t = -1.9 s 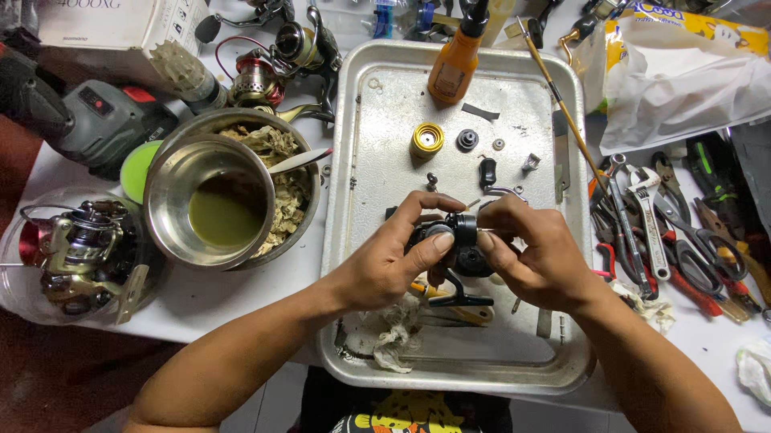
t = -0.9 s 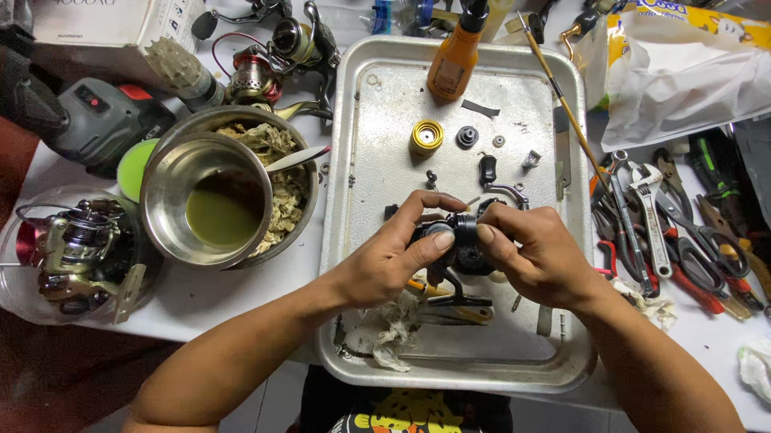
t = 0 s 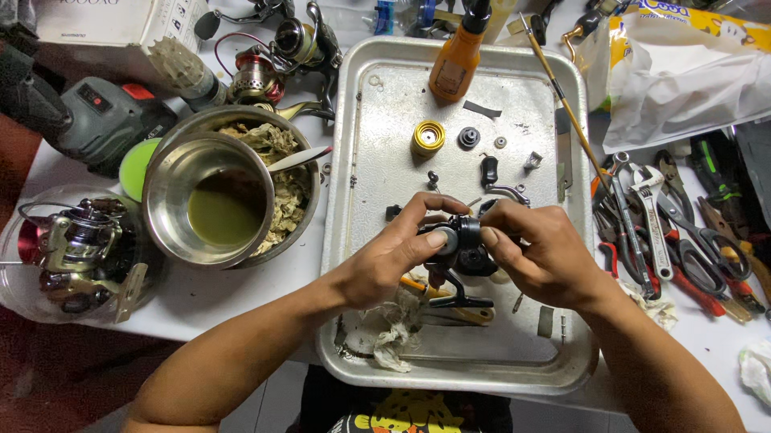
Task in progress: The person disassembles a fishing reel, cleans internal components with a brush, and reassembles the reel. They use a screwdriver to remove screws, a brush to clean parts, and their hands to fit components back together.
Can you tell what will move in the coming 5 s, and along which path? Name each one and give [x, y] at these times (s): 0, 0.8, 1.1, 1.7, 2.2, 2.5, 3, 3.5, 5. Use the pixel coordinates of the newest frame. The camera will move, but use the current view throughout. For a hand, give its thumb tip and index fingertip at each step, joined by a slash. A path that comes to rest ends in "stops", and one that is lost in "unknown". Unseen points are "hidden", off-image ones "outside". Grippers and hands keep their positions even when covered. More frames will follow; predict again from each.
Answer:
black fishing reel body: [449, 239] [450, 241] [450, 240] [451, 240] [449, 239] [450, 239] [449, 240] [449, 240] [372, 177]
crumpled stained tissue: [392, 332] [392, 332] [392, 332] [392, 332] [392, 332] [392, 332] [392, 332] [392, 332] [378, 341]
left hand: [440, 234]/[465, 210] [435, 232]/[465, 210] [436, 231]/[466, 210] [434, 235]/[465, 211] [433, 231]/[463, 211] [435, 235]/[465, 212] [430, 239]/[463, 211] [427, 235]/[465, 211] [342, 159]/[377, 145]
right hand: [490, 226]/[486, 239] [490, 226]/[481, 236] [488, 226]/[482, 243] [491, 224]/[485, 244] [488, 232]/[476, 231] [486, 230]/[477, 238] [484, 239]/[480, 236] [490, 228]/[483, 249] [397, 347]/[395, 336]

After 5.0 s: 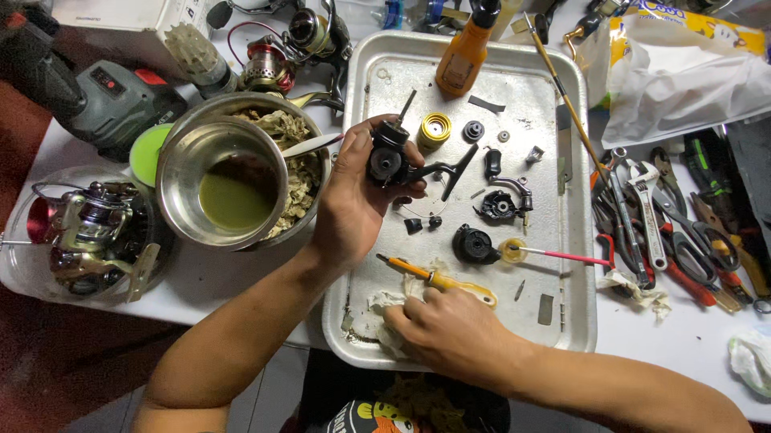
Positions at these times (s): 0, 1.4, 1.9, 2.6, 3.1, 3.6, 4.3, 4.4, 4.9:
black fishing reel body: [388, 158] [412, 175] [411, 172] [424, 181] [440, 200] [454, 205] [454, 217] stops
black reel side cover: [496, 207] [498, 187] [431, 180] [443, 193] [459, 208] hidden hidden hidden hidden
left hand: [361, 138]/[393, 128] [392, 161]/[416, 138] [408, 195]/[415, 144] [427, 191]/[433, 142] [441, 222]/[460, 158] [455, 230]/[457, 177] [459, 250]/[462, 188] [457, 250]/[461, 189] [465, 246]/[458, 185]
right hand: [403, 330]/[402, 319] [493, 201]/[502, 171] [422, 204]/[449, 195] [486, 192]/[515, 197] [456, 223]/[442, 186] [471, 224]/[465, 209] [465, 241]/[465, 209] [463, 239]/[461, 209] [470, 237]/[456, 223]

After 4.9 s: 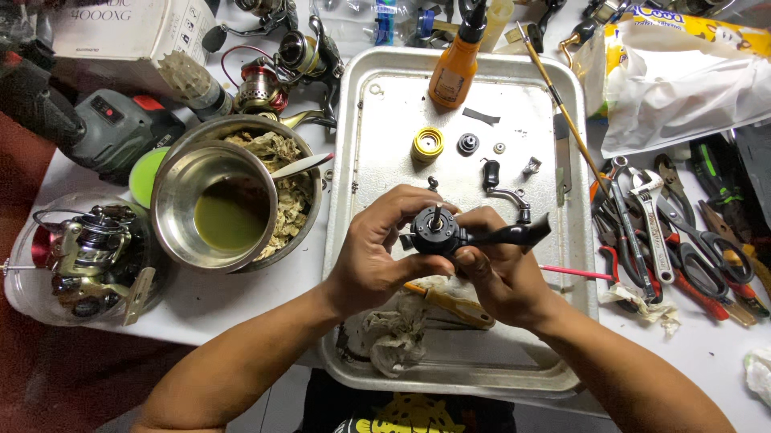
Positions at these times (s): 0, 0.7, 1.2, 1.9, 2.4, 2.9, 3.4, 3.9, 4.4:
black fishing reel body: [440, 232] [446, 219] [435, 216] [446, 228] [449, 230] [458, 240] [468, 259] [463, 240] [459, 227]
black reel side cover: hidden [456, 232] [446, 227] [457, 236] [461, 238] [471, 244] [482, 262] [480, 248] [496, 232]
left hand: [450, 271]/[444, 208] [429, 211]/[442, 208] [425, 219]/[419, 208] [436, 230]/[425, 216] [443, 239]/[428, 214] [450, 269]/[448, 218] [451, 274]/[468, 239] [444, 261]/[455, 213] [432, 240]/[452, 202]
right hand: [461, 257]/[448, 241] [481, 194]/[460, 172] [446, 255]/[460, 204] [447, 248]/[461, 213] [456, 253]/[465, 214] [469, 263]/[474, 224] [480, 284]/[482, 240] [477, 272]/[487, 228] [487, 256]/[501, 211]

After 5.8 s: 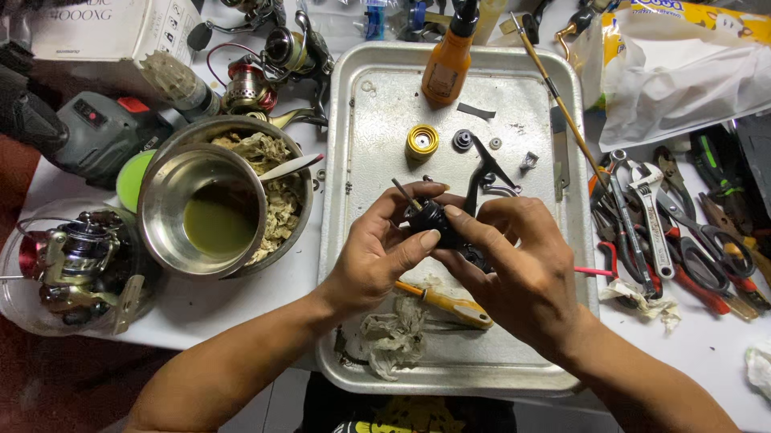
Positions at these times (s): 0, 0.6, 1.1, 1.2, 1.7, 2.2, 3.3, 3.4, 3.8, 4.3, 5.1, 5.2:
black fishing reel body: [437, 223] [431, 220] [436, 231] [435, 232] [438, 239] [450, 230] [450, 235] [449, 235] [453, 234] [449, 232] [437, 224] [436, 224]
black reel side cover: [453, 230] [446, 225] [450, 235] [451, 235] [453, 245] [462, 240] [468, 241] [467, 241] [472, 241] [484, 230] [498, 210] [497, 210]
left hand: [433, 240]/[440, 193] [425, 241]/[426, 190] [431, 259]/[433, 203] [433, 259]/[432, 184] [429, 266]/[445, 210] [425, 238]/[444, 195] [449, 257]/[447, 214] [451, 258]/[446, 214] [445, 256]/[456, 203] [444, 253]/[449, 203] [433, 238]/[445, 186] [432, 239]/[444, 189]
right hand: [437, 248]/[450, 209] [462, 241]/[466, 231] [459, 253]/[440, 210] [461, 253]/[451, 244] [455, 268]/[466, 231] [474, 225]/[450, 267] [475, 253]/[459, 219] [474, 253]/[460, 218] [462, 258]/[467, 215] [480, 255]/[479, 212] [492, 233]/[493, 192] [492, 234]/[493, 192]

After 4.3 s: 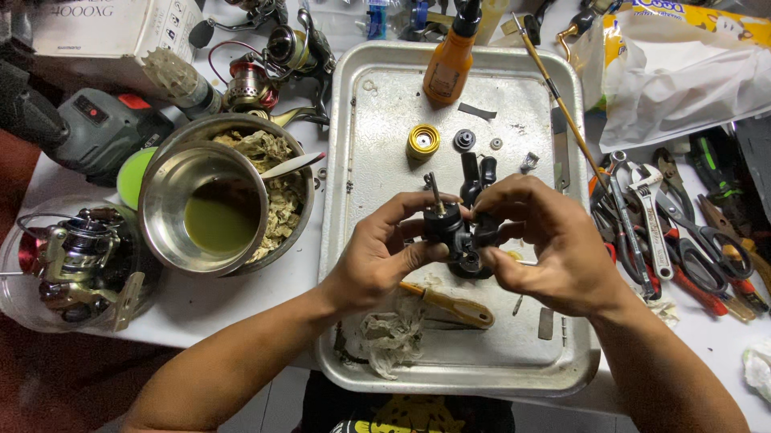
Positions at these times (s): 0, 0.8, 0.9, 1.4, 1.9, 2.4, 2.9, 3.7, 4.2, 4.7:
black fishing reel body: [449, 232] [438, 224] [437, 224] [447, 219] [447, 223] [443, 223] [437, 231] [435, 241] [424, 199] [453, 255]
black reel side cover: [484, 230] [498, 211] [498, 210] [460, 225] [462, 230] [458, 230] [452, 241] [450, 246] [448, 252] [445, 260]
left hand: [445, 253]/[450, 203] [434, 238]/[446, 186] [433, 239]/[445, 189] [421, 241]/[447, 182] [429, 251]/[448, 193] [431, 247]/[444, 195] [433, 249]/[446, 200] [429, 267]/[448, 211] [429, 229]/[428, 171] [448, 284]/[446, 235]
right hand: [480, 255]/[479, 212] [493, 233]/[494, 192] [493, 234]/[494, 192] [458, 244]/[466, 205] [450, 243]/[470, 207] [446, 244]/[463, 212] [439, 250]/[453, 217] [456, 266]/[453, 245] [470, 246]/[512, 265] [467, 284]/[466, 227]

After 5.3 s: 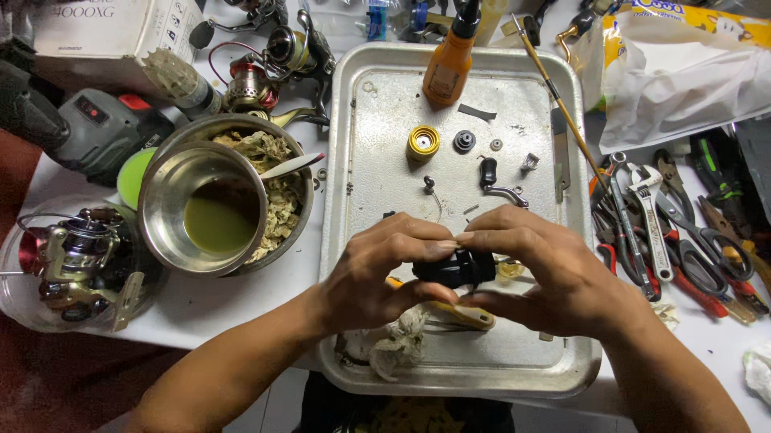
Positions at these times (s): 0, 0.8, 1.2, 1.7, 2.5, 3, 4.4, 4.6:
black fishing reel body: [454, 267] [458, 265] [460, 256] [459, 249] [431, 215] [424, 229] [430, 235] [433, 239]
black reel side cover: [443, 272] [445, 270] [446, 258] [445, 251] [425, 225] [411, 229] [419, 235] [421, 239]
left hand: [451, 299]/[444, 253] [440, 287]/[446, 244] [449, 283]/[449, 234] [448, 277]/[446, 230] [437, 246]/[429, 195] [444, 254]/[448, 214] [442, 255]/[443, 216] [447, 261]/[446, 220]
right hand: [466, 300]/[465, 241] [468, 299]/[475, 239] [469, 280]/[471, 230] [469, 275]/[469, 225] [489, 211]/[484, 182] [493, 235]/[506, 179] [469, 247]/[475, 235] [475, 240]/[480, 249]

